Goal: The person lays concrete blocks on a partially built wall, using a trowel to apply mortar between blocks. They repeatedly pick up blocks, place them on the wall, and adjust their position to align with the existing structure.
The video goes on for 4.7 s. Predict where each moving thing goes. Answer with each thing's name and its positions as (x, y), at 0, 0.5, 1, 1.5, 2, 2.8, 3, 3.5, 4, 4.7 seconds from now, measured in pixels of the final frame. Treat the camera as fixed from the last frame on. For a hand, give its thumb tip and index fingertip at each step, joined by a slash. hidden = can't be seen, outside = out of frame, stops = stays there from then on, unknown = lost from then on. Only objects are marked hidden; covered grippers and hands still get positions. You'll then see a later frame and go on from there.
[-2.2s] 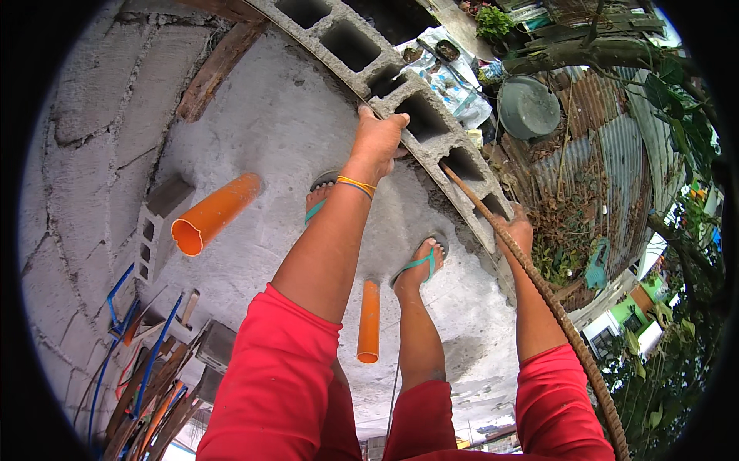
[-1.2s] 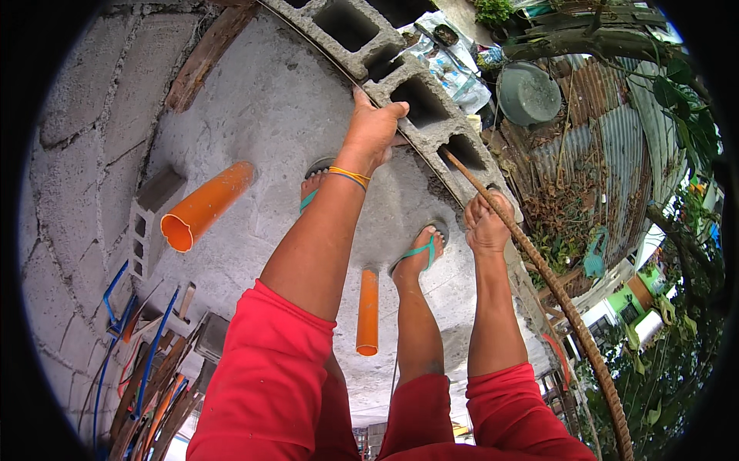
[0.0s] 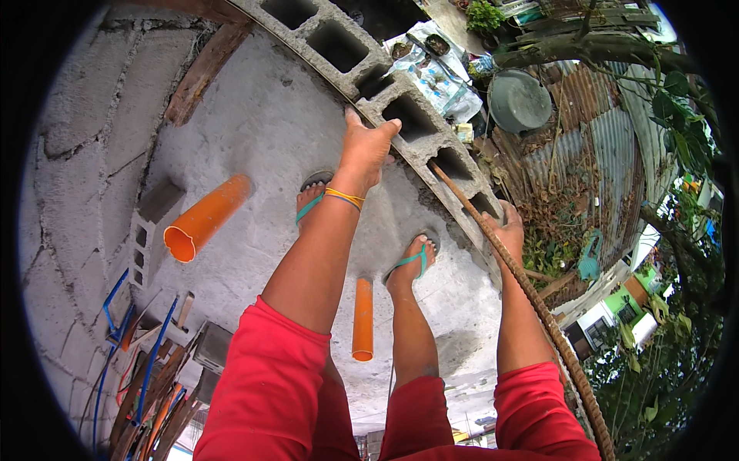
gray hollow concrete block: (212, 346) (212, 346) (212, 346) (212, 346) (212, 346) (212, 346) (212, 346) (212, 346) (232, 347) (259, 379)
left hand: (399, 123)/(353, 109) (358, 164)/(330, 154) (286, 256)/(284, 246) (267, 300)/(264, 288) (265, 286)/(274, 277) (350, 445)/(389, 414) (299, 413)/(307, 406) (249, 379)/(251, 379) (222, 347)/(236, 346) (265, 388)/(265, 386)
right hand: (486, 216)/(501, 203) (485, 219)/(503, 201) (488, 218)/(502, 190) (489, 227)/(499, 207) (479, 325)/(482, 310) (478, 369)/(482, 370) (487, 359)/(492, 363) (414, 403)/(430, 401) (403, 423)/(424, 422) (313, 387)/(324, 376)

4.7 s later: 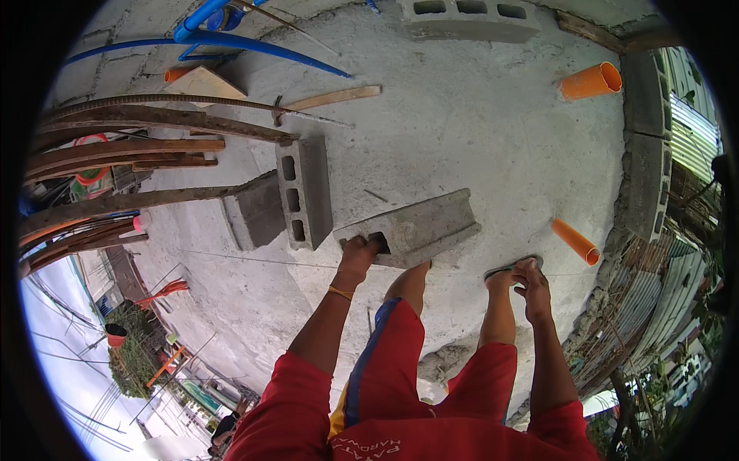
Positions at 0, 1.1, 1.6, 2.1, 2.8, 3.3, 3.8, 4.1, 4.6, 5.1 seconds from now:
gray hollow concrete block: (410, 228) (574, 391) (617, 380) (645, 376) (662, 319) (651, 299) (634, 291) (627, 286) stops
left hand: (375, 252)/(375, 248) (544, 369)/(546, 353) (574, 366)/(580, 349) (632, 345)/(625, 314) (660, 307)/(658, 297) (652, 291)/(650, 281) (635, 281)/(634, 271) (627, 276)/(626, 268) stops
right hand: (535, 265)/(519, 269) (580, 420)/(565, 400) (609, 426)/(609, 411) (625, 434)/(631, 402) (635, 367)/(644, 353) (632, 337)/(640, 327) (614, 323)/(620, 314) (606, 318)/(612, 308) (602, 315)/(608, 303) (605, 313)/(610, 302)

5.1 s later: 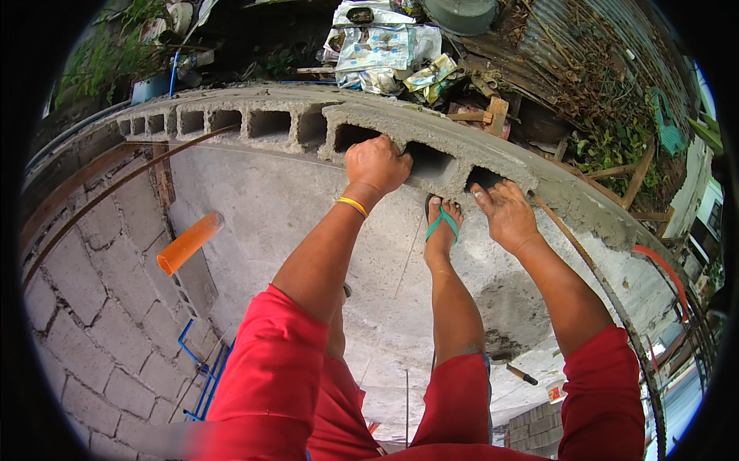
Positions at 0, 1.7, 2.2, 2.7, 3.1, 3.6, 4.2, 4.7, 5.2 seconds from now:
left hand: (407, 158)/(390, 161) (343, 131)/(328, 108) (341, 128)/(325, 110) (340, 128)/(324, 107) (340, 130)/(325, 110) (343, 131)/(328, 108) (347, 131)/(330, 109) (342, 135)/(328, 107) (336, 137)/(328, 108)
right hand: (492, 204)/(475, 186) (502, 197)/(524, 193) (502, 186)/(521, 185) (499, 190)/(518, 186) (477, 215)/(479, 210) (402, 188)/(426, 198) (353, 178)/(369, 181) (420, 267)/(435, 275) (470, 260)/(473, 263)

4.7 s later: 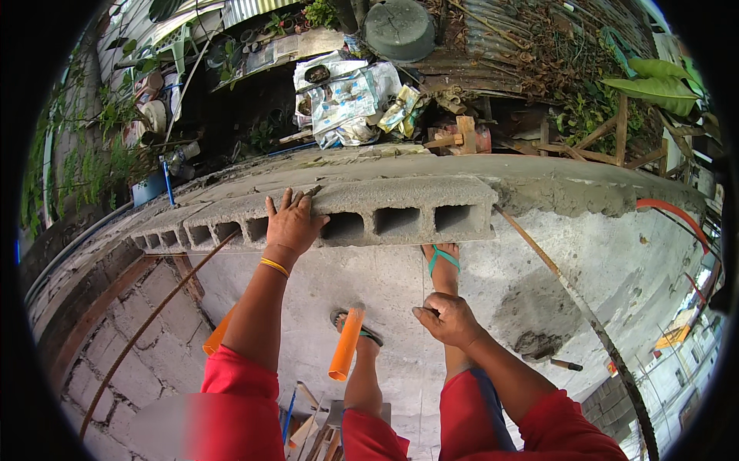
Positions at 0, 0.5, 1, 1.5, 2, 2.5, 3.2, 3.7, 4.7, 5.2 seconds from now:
left hand: (325, 218)/(307, 196) (321, 221)/(307, 197) (324, 218)/(312, 189) (323, 217)/(310, 189) (318, 223)/(307, 193) (321, 220)/(307, 195) (323, 221)/(312, 191) (325, 221)/(313, 192) (312, 261)/(309, 249) (324, 242)/(318, 236)
right hand: (417, 311)/(432, 314) (461, 292)/(466, 293) (338, 329)/(340, 331) (388, 270)/(402, 288) (403, 228)/(420, 242) (359, 313)/(381, 321) (338, 345)/(348, 352) (355, 326)/(363, 332) (404, 243)/(410, 227) (397, 246)/(404, 229)

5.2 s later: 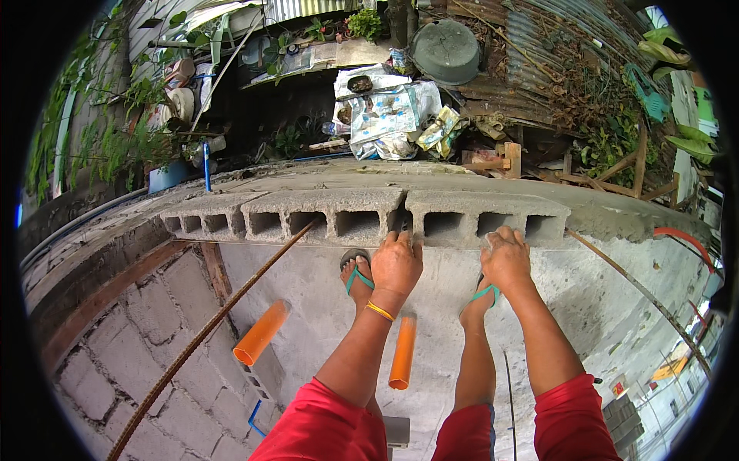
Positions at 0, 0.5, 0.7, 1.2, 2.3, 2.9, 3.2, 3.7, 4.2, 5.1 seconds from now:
left hand: (418, 244)/(409, 237) (421, 242)/(412, 239) (418, 255)/(411, 248) (384, 297)/(382, 291) (419, 249)/(429, 220) (413, 226)/(428, 198) (407, 203)/(414, 173) (406, 178)/(409, 148) (413, 185)/(414, 156) (423, 221)/(425, 186)
right hand: (485, 253)/(490, 238) (481, 250)/(485, 235) (483, 248)/(487, 233) (486, 242)/(487, 227) (479, 399)/(490, 386) (404, 442)/(423, 432) (399, 445)/(414, 434) (371, 442)/(385, 431) (361, 435)/(373, 426) (359, 432)/(373, 425)

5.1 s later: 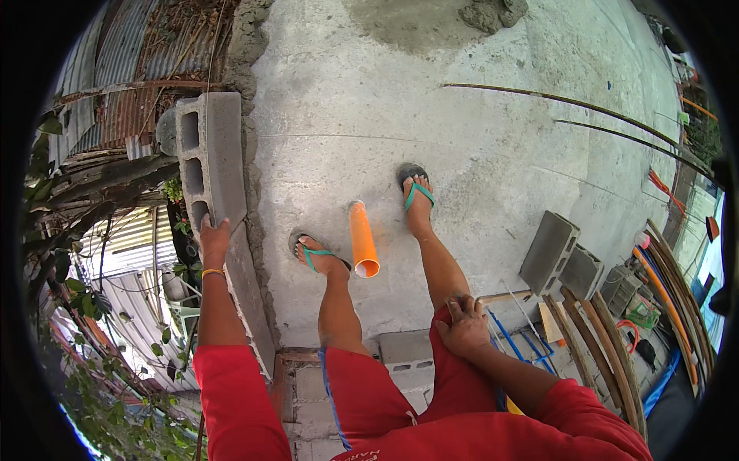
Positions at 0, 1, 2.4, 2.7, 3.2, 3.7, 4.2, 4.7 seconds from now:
metal trowel with wooden handle: outside outside outside outside outside (496, 2) (328, 170) (304, 184)
left hand: (225, 218)/(206, 213) (230, 210)/(208, 205) (238, 208)/(212, 199) (232, 215)/(206, 202) (223, 221)/(203, 223) (226, 212)/(208, 209) (222, 201)/(209, 193) (221, 198)/(207, 191)
right hand: (441, 325)/(451, 299) (445, 318)/(456, 290) (454, 274)/(464, 243) (495, 31)/(479, 36) outside outside (333, 178)/(336, 173) (305, 191)/(306, 187)

